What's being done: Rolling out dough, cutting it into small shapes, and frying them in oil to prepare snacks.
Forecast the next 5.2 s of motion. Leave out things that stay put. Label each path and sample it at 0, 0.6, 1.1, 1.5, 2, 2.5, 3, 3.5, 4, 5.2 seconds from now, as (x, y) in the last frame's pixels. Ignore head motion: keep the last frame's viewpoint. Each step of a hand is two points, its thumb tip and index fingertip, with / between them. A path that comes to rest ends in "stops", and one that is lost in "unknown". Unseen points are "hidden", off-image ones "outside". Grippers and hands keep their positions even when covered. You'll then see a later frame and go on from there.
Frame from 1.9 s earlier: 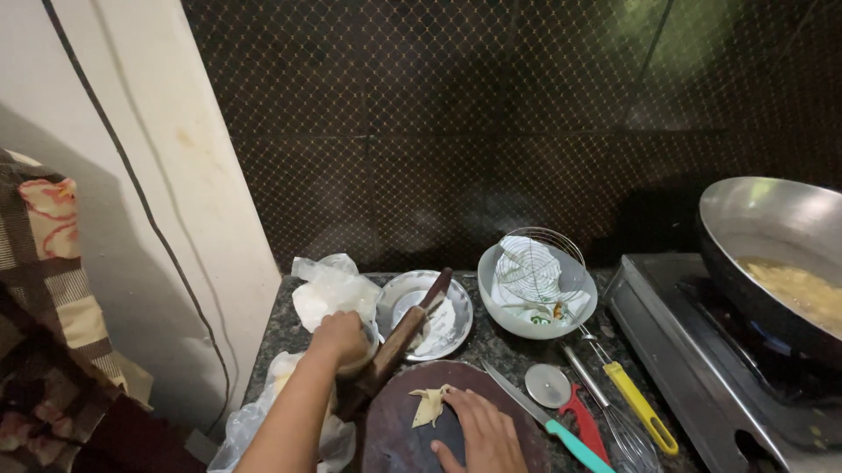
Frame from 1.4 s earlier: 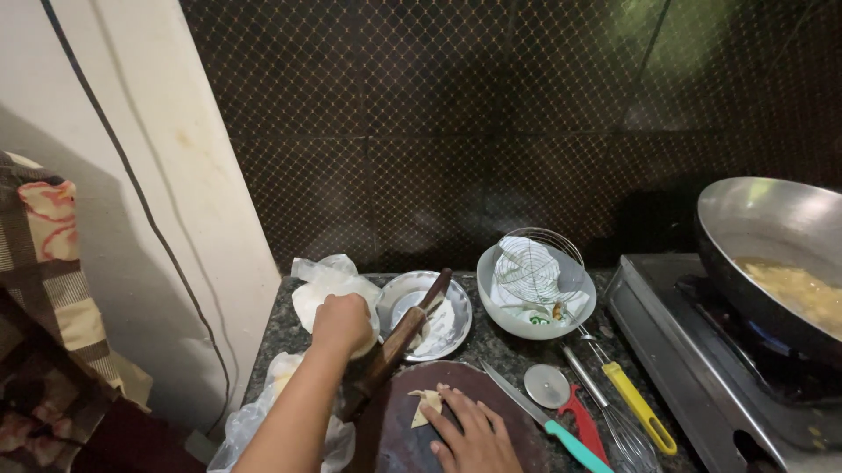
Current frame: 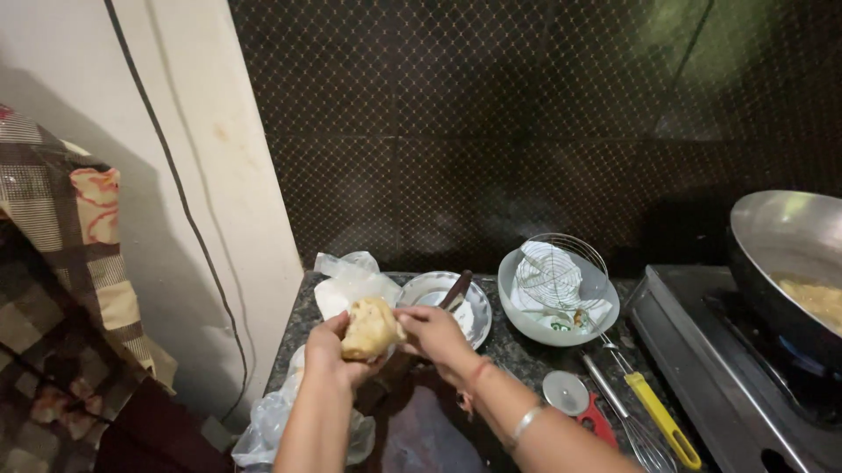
large dough lump: (368, 328) (475, 393) (485, 423) (472, 445) (476, 428) (519, 394) (470, 398) (476, 398) (478, 422) (500, 409)
left hand: (342, 315)/(357, 309) (448, 351)/(455, 360) (479, 401)/(478, 401) (495, 442)/(494, 441) (492, 411)/(490, 430) (440, 364)/(426, 382) (450, 384)/(462, 374) (466, 389)/(462, 375) (484, 406)/(499, 420) (418, 374)/(433, 398)
right hand: (401, 318)/(392, 317) (462, 428)/(464, 367) (491, 436)/(483, 398) (501, 464)/(460, 417) (484, 440)/(473, 416) (529, 397)/(516, 390) (489, 402)/(485, 369) (477, 426)/(484, 379) (499, 443)/(468, 398) (523, 422)/(501, 397)

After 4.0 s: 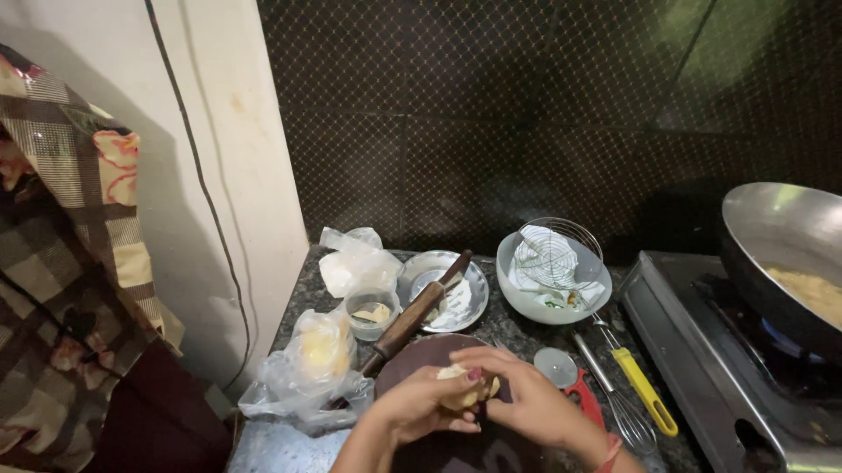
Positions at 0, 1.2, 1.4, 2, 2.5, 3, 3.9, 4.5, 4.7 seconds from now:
large dough lump: (466, 388) (487, 380) (471, 409) hidden hidden hidden (484, 425) stops
small dough piece: hidden (412, 377) (416, 384) hidden hidden hidden (438, 377) (436, 379) hidden
small dough piece: hidden hidden (475, 371) hidden hidden hidden hidden (490, 380) (479, 366)
left hand: (472, 375)/(486, 389) (411, 342)/(424, 365) (416, 356)/(432, 339) (446, 343)/(529, 326) (445, 315)/(519, 295) (447, 322)/(545, 327) (366, 330)/(411, 330) (417, 351)/(428, 346) (447, 329)/(488, 369)
right hand: (484, 407)/(457, 365) (509, 393)/(488, 370) (482, 419)/(470, 403) (427, 431)/(403, 335) (422, 425)/(401, 329) (460, 438)/(409, 340) (443, 378)/(447, 364) (476, 381)/(483, 356) (476, 358)/(470, 332)

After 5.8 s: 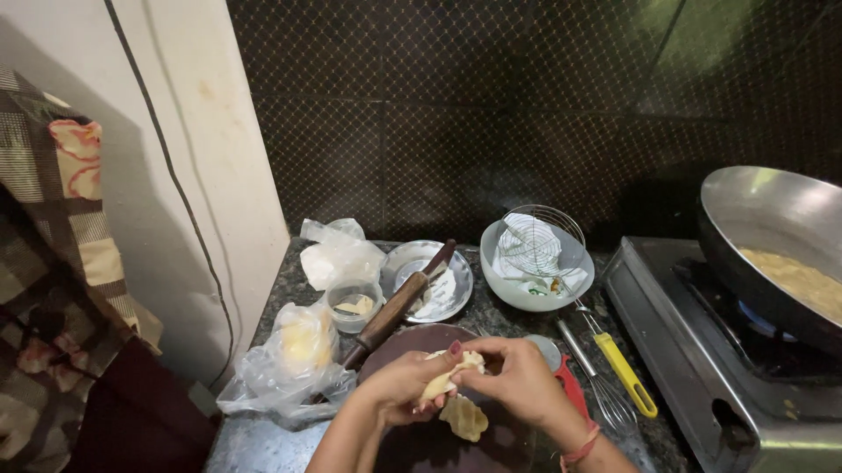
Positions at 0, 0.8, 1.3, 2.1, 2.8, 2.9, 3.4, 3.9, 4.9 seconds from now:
small dough piece: (447, 376) (429, 354) (453, 378) (454, 359) hidden hidden hidden hidden (434, 352)
left hand: (454, 345)/(457, 381) (408, 326)/(445, 332) (455, 357)/(457, 349) (439, 333)/(449, 373) (431, 317)/(478, 305) (411, 318)/(479, 301) (394, 306)/(470, 265) (456, 390)/(510, 400) (325, 333)/(382, 325)
right hand: (458, 378)/(457, 357) (487, 362)/(487, 352) (450, 403)/(444, 358) (475, 336)/(463, 330) (415, 357)/(412, 307) (389, 422)/(362, 351) (369, 422)/(350, 339) (404, 435)/(358, 332) (433, 359)/(443, 343)

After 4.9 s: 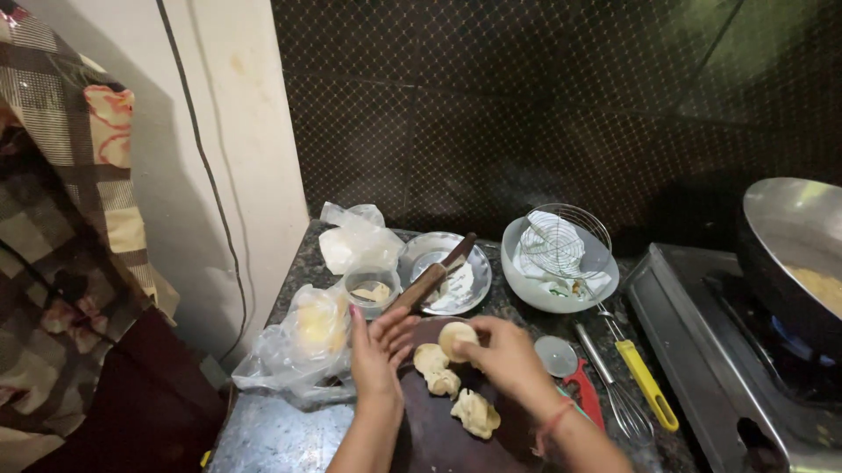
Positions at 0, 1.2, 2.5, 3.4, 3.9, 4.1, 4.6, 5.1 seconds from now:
small dough piece: (429, 359) (425, 336) stops
small dough piece: hidden (481, 362) hidden hidden (502, 354) (499, 357) hidden hidden
small dough piece: (443, 382) (443, 382) (443, 382) (443, 382) (443, 382) (443, 382) (438, 359) (474, 364)
left hand: (352, 312)/(406, 310) (420, 333)/(412, 327) (455, 280)/(516, 256) (475, 308)/(514, 353) (359, 295)/(414, 294) (397, 322)/(419, 328) (426, 331)/(440, 357) (476, 346)/(477, 363)
right hand: (456, 347)/(465, 332) (472, 340)/(482, 328) (445, 343)/(439, 254) (448, 423)/(411, 303) (496, 361)/(494, 340) (499, 358)/(498, 338) (439, 367)/(441, 339) (471, 377)/(464, 349)

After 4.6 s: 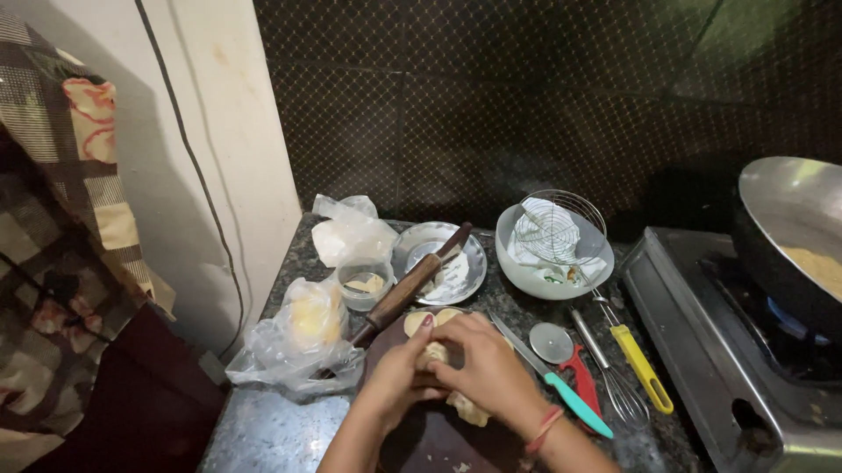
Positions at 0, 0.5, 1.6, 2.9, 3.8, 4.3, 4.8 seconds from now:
large dough lump: (470, 410) (470, 410) (470, 410) (470, 410) (470, 410) (467, 396) (462, 381)
small dough piece: (435, 353) (472, 358) hidden hidden (463, 359) stops
left hand: (424, 326)/(439, 350) (474, 340)/(476, 356) (465, 296)/(541, 279) (472, 280)/(541, 276) (401, 322)/(418, 330) (411, 341)/(422, 340) (462, 345)/(478, 375)
right hand: (437, 361)/(439, 334) (469, 371)/(462, 343) (453, 335)/(437, 253) (455, 405)/(421, 293) (467, 352)/(475, 348) (458, 397)/(467, 379) (464, 401)/(455, 355)

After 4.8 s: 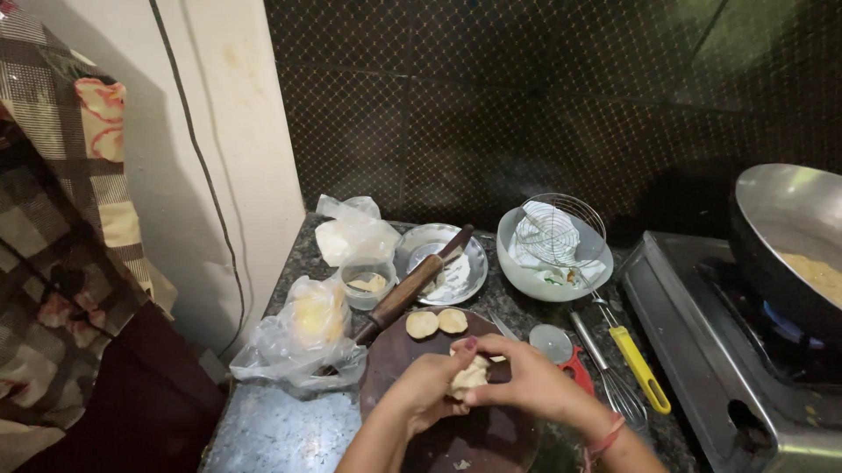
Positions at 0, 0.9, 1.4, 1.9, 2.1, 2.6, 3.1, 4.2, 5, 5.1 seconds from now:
large dough lump: (468, 376) (473, 381) (417, 365) hidden hidden hidden hidden (436, 407) stops
small dough piece: (421, 323) (421, 323) (421, 323) (421, 323) (421, 323) (421, 323) hidden (432, 320) (456, 361) (458, 363)
left hand: (468, 341)/(483, 372) (470, 350)/(457, 398) (405, 333)/(431, 344) (467, 310)/(530, 292) (464, 297)/(523, 277) (485, 280)/(545, 268) (471, 304)/(522, 351) (439, 322)/(420, 314) (469, 349)/(475, 357) (470, 356)/(479, 363)
right hand: (470, 396)/(461, 350) (481, 374)/(474, 367) (480, 354)/(478, 342) (407, 396)/(389, 313) (445, 325)/(439, 250) (448, 321)/(445, 241) (429, 426)/(399, 308) (482, 395)/(477, 362) (474, 373)/(465, 337) (476, 378)/(467, 345)

